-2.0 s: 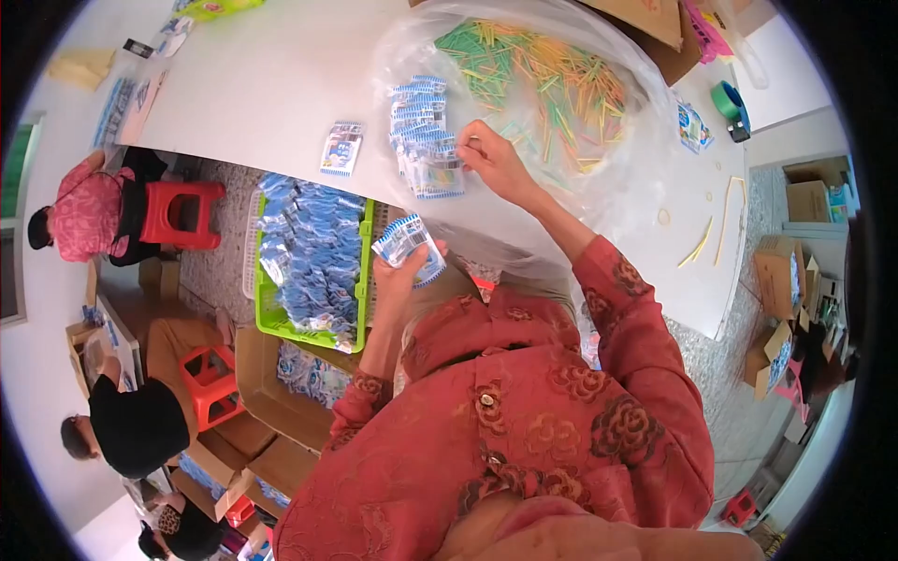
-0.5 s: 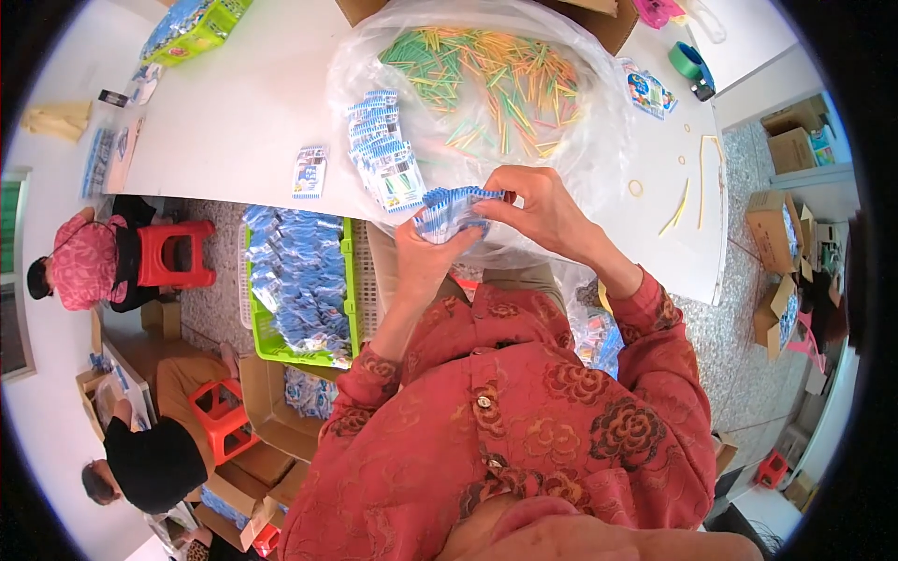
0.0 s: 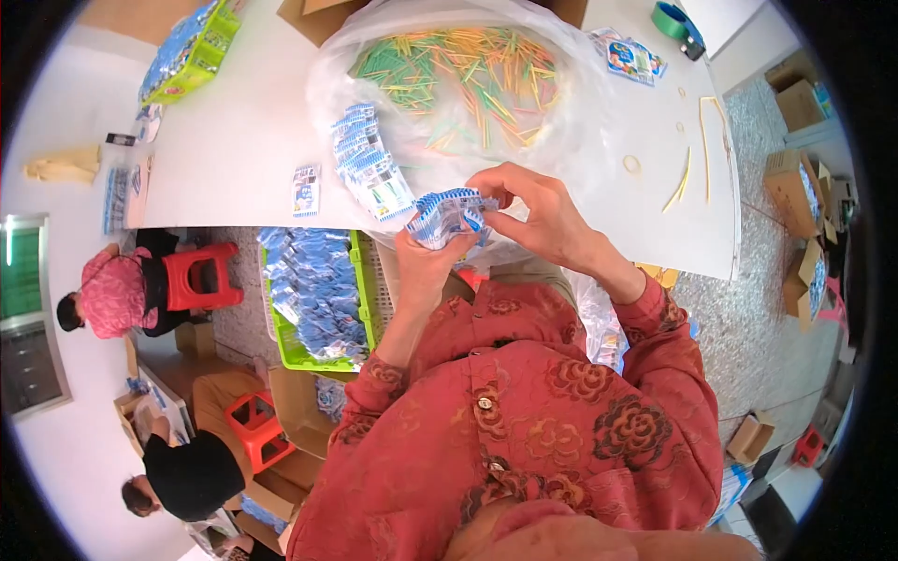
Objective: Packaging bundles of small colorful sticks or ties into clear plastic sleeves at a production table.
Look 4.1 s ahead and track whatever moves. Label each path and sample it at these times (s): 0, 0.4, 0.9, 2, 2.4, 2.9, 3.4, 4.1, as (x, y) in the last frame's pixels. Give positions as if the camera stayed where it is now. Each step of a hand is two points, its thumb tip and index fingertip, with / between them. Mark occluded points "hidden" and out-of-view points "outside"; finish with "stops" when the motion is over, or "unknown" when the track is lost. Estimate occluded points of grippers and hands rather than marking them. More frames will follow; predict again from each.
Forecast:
stack of blue-and-white plastic sleeves: (446, 217) (500, 211) (516, 218) (480, 268) (429, 302) (454, 291) (474, 281) (449, 250)
left hand: (474, 233)/(462, 211) (521, 231)/(512, 207) (539, 235)/(527, 209) (496, 279)/(476, 258) (448, 301)/(433, 274) (438, 299)/(437, 286) (496, 290)/(489, 274) (467, 258)/(462, 249)
right hand: (488, 216)/(478, 194) (550, 218)/(552, 200) (569, 213)/(574, 208) (512, 291)/(511, 277) (461, 306)/(465, 297) (474, 321)/(474, 311) (505, 291)/(505, 287) (467, 262)/(465, 257)

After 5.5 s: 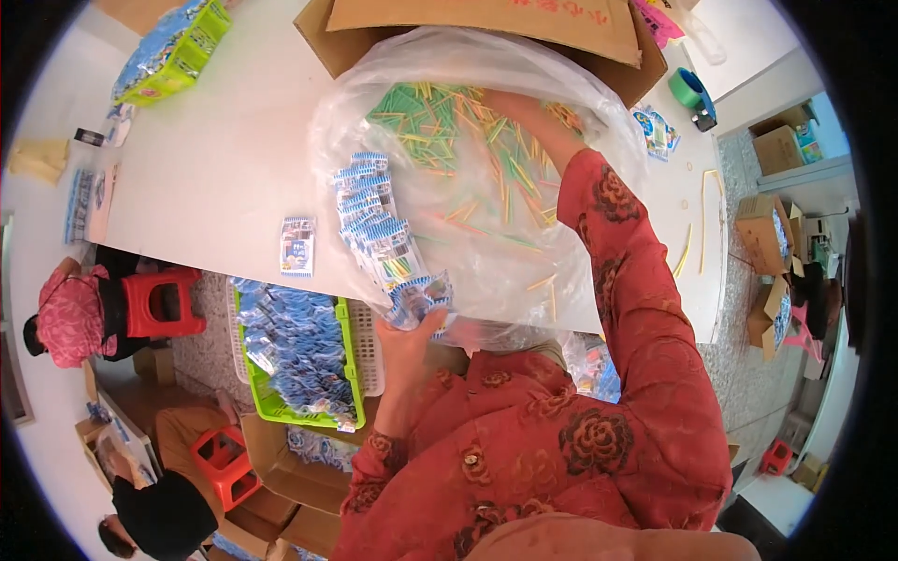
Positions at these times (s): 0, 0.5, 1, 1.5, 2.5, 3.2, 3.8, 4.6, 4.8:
stack of blue-and-white plastic sleeves: (418, 299) (422, 300) (435, 302) (458, 289) (489, 273) (492, 264) (483, 267) (444, 268) (397, 298)
blue-and-white plastic sleeve: hidden hidden hidden hidden (521, 276) (524, 262) (521, 267) (531, 243) (506, 244)
bundle of yellow-orange sticks: hidden hidden (510, 99) (527, 176) (555, 253) (527, 236) (523, 242) (525, 231) (504, 232)
left hand: (439, 312)/(420, 287) (447, 311)/(430, 288) (457, 317)/(437, 291) (468, 300)/(462, 284) (512, 289)/(503, 266) (519, 280)/(506, 253) (511, 285)/(501, 255) (464, 283)/(446, 257) (415, 300)/(402, 278)
right hand: (480, 86)/(480, 75) (471, 82)/(465, 68) (503, 112)/(506, 103) (520, 183)/(522, 178) (541, 267)/(542, 262) (567, 228)/(543, 222) (551, 250)/(536, 234) (554, 226)/(547, 217) (526, 228)/(520, 223)

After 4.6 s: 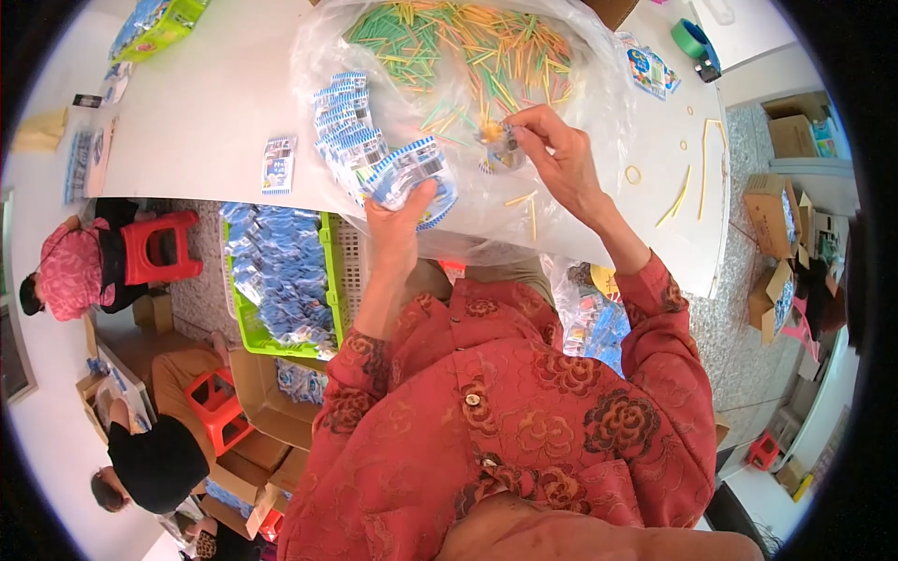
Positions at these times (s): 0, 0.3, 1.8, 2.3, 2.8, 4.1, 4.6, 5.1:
stack of blue-and-white plastic sleeves: (411, 174) (364, 206) (368, 231) (347, 223) (366, 205) (404, 213) (410, 214) (410, 199)
blue-and-white plastic sleeve: (501, 149) (478, 155) (372, 175) (374, 170) (372, 163) stops
bundle of yellow-orange sticks: (494, 136) (476, 143) (374, 180) (374, 178) (372, 165) stops
left hand: (430, 188)/(414, 164) (382, 208)/(371, 187) (381, 234)/(371, 220) (364, 225)/(354, 212) (385, 212)/(375, 197) (431, 220)/(420, 200) (437, 227)/(425, 202) (430, 210)/(414, 188)
right hand: (525, 130)/(517, 122) (500, 138)/(493, 133) (381, 150)/(374, 142) (395, 196)/(380, 185) (393, 173)/(389, 166) (448, 224)/(438, 205) (441, 229)/(438, 223) (496, 34)/(498, 34)

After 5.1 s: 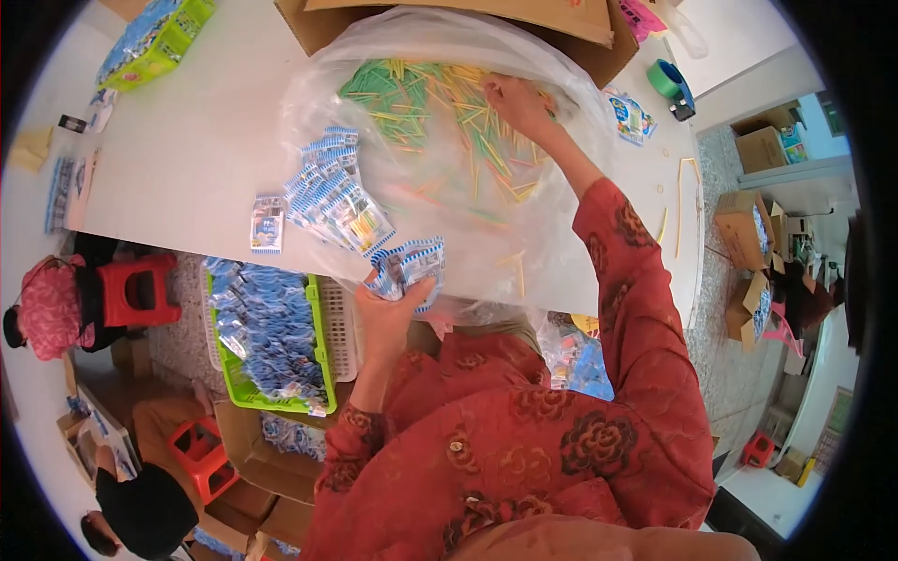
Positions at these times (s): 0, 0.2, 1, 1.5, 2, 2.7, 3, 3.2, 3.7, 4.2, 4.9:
stack of blue-and-white plastic sleeves: (407, 266) (403, 273) (400, 277) (405, 278) (407, 271) (448, 265) (445, 265) (443, 264) (414, 286) stops
blue-and-white plastic sleeve: hidden hidden hidden hidden hidden (483, 269) (477, 267) (477, 262) (448, 285) stops
bundle of yellow-orange sticks: hidden hidden hidden hidden (487, 126) (517, 233) (505, 244) (489, 253) (453, 264) stops
left hand: (427, 277)/(411, 255) (425, 280)/(410, 258) (422, 292)/(403, 264) (427, 292)/(409, 264) (428, 282)/(413, 259) (469, 279)/(460, 258) (472, 277)/(463, 258) (470, 277)/(462, 257) (444, 295)/(432, 273) (439, 301)/(422, 275) (442, 303)/(426, 274)
right hand: (485, 90)/(486, 89) (463, 70)/(468, 65) (455, 66)/(450, 55) (448, 78)/(443, 58) (476, 140)/(477, 132) (500, 252)/(500, 244) (496, 267)/(494, 256) (493, 267)/(482, 251) (462, 177)/(449, 167) (433, 189)/(429, 183) (482, 135)/(475, 132)

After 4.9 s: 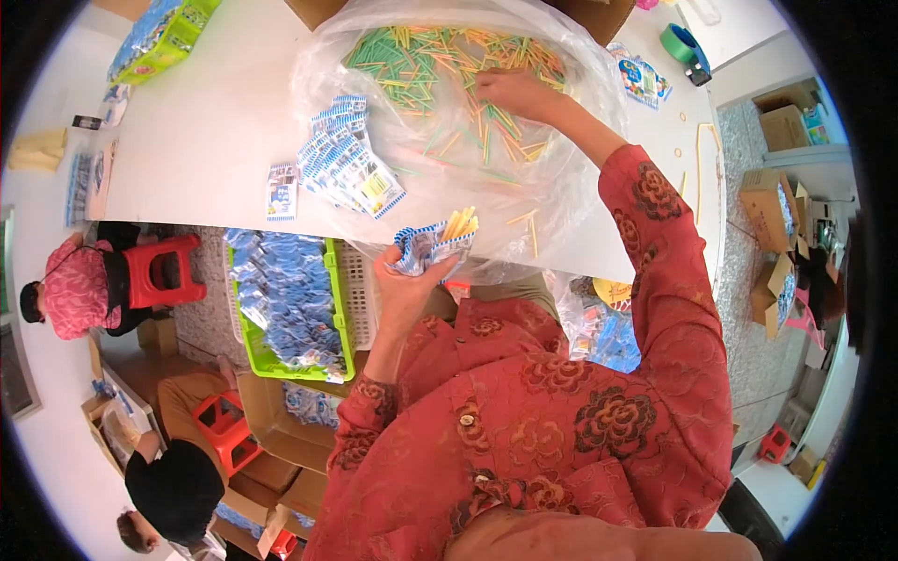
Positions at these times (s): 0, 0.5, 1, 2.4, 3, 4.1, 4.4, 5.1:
stack of blue-and-white plastic sleeves: (421, 247) (419, 247) (434, 215) (446, 204) (419, 232) (357, 277) (353, 266) (393, 268)
blue-and-white plastic sleeve: (453, 245) (451, 246) (465, 210) (481, 198) (458, 228) (383, 182) (370, 200) (370, 200)
bundle of yellow-orange sticks: (459, 226) (457, 224) (468, 189) (480, 187) (465, 201) (385, 187) (371, 201) (371, 201)
few green and yellow sticks: hidden (477, 87) (510, 93) hidden hidden hidden hidden hidden
left hand: (451, 260)/(435, 233) (449, 260)/(432, 230) (462, 227)/(449, 205) (476, 219)/(466, 193) (462, 251)/(443, 215) (378, 279)/(367, 260) (379, 270)/(365, 253) (428, 277)/(407, 246)
right hand: (492, 99)/(485, 96) (492, 102)/(482, 98) (504, 115)/(507, 114) (513, 174)/(479, 173) (484, 219)/(474, 214) (398, 168)/(397, 164) (370, 207)/(364, 193) (422, 257)/(421, 244)

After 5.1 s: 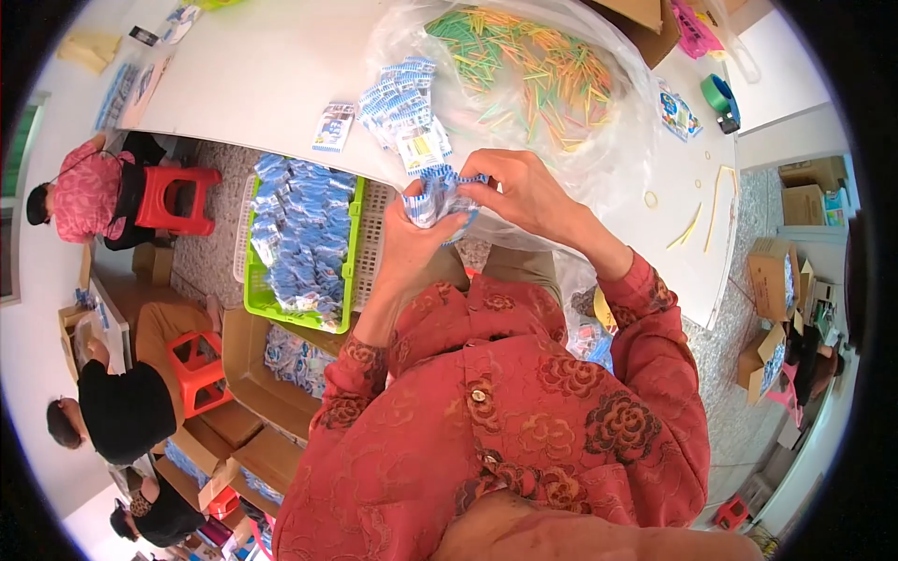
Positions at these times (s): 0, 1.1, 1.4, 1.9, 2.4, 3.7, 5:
stack of blue-and-white plastic sleeves: (435, 198) (442, 198) (445, 196) (453, 194) (455, 199) (429, 205) (444, 181)
left hand: (464, 216)/(451, 185) (472, 216)/(458, 198) (478, 215)/(465, 192) (474, 208)/(464, 186) (477, 211)/(472, 196) (449, 219)/(437, 196) (464, 195)/(448, 169)
right hand: (466, 190)/(468, 179) (486, 218)/(485, 208) (489, 205)/(482, 195) (576, 90)/(575, 77) (625, 57)/(625, 51) (488, 9)/(489, 1) (517, 119)/(520, 117)

